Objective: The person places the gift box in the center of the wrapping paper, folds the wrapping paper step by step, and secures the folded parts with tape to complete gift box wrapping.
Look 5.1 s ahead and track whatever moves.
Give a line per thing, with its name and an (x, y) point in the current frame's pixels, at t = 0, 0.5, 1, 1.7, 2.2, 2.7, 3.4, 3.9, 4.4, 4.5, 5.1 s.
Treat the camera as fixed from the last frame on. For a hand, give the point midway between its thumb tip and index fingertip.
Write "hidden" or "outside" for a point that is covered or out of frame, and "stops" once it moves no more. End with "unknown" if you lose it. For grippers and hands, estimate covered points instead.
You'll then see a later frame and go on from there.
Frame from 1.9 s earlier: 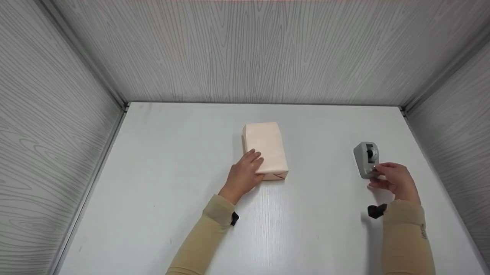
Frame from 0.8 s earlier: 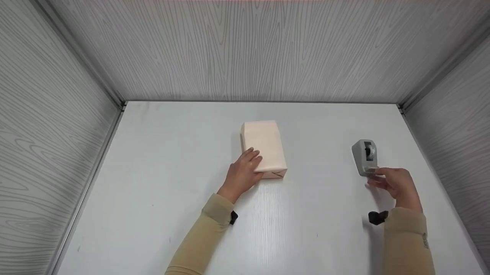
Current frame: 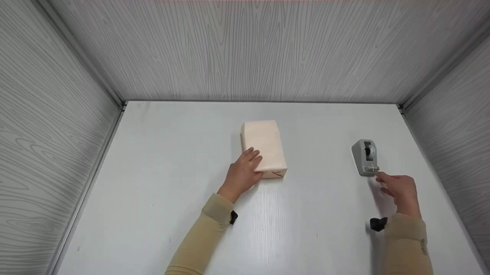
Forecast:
piece of clear tape: (375, 171) (374, 173) (374, 175) (327, 181) (285, 186) (271, 178) (270, 175) stops
right hand: (371, 173) (373, 173) (375, 175) (323, 175) (282, 183) (268, 176) (266, 175) stops

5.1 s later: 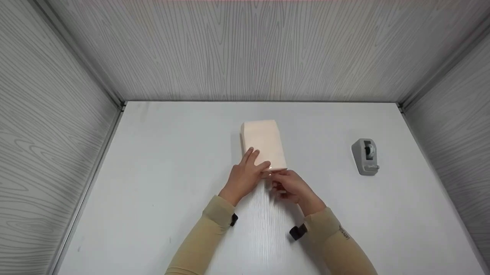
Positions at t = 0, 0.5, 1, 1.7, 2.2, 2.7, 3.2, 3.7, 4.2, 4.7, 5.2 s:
gift box wrapped in pale pink paper: (263, 147) (263, 147) (263, 147) (263, 148) (263, 149) (263, 149) (264, 147) (266, 149) (268, 153) (269, 158) (270, 162)
left hand: (265, 164) (265, 164) (264, 163) (262, 163) (259, 156) (246, 146) (246, 149) (246, 152) (245, 155) (248, 159) (250, 163)
right hand: (264, 174) (264, 173) (263, 173) (268, 176) (285, 160) (280, 147) (278, 150) (279, 154) (281, 156) (283, 160) (283, 161)

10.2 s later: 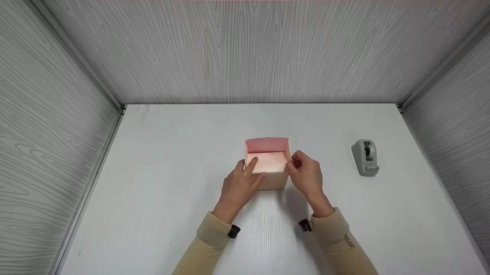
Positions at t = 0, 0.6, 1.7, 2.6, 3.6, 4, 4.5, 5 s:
right hand: (288, 159) (286, 156) (286, 146) (284, 141) (287, 156) (279, 159) (274, 164) (269, 159)

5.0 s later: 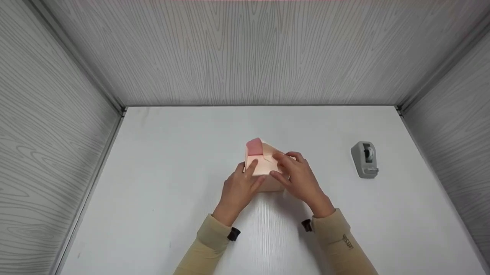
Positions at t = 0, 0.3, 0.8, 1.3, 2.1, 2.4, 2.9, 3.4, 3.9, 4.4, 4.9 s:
right hand: (269, 161) (274, 165) (267, 166) (263, 165) (286, 164) (286, 166) (282, 162) (278, 149) (276, 150) (275, 148) (271, 145)

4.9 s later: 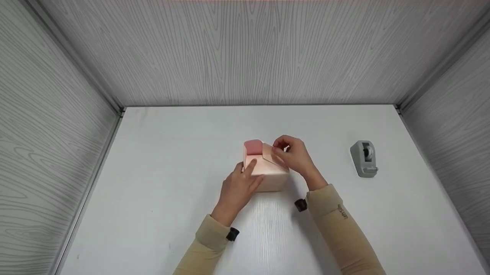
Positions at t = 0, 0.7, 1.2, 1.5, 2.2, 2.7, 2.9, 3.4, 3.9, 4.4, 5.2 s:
left hand: (257, 165) (257, 164) (257, 164) (257, 164) (258, 164) (257, 164) (257, 165) (258, 167) (249, 168) (244, 169) (243, 166)
right hand: (270, 145) (264, 142) (262, 140) (261, 139) (268, 136) (276, 162) (274, 164) stops

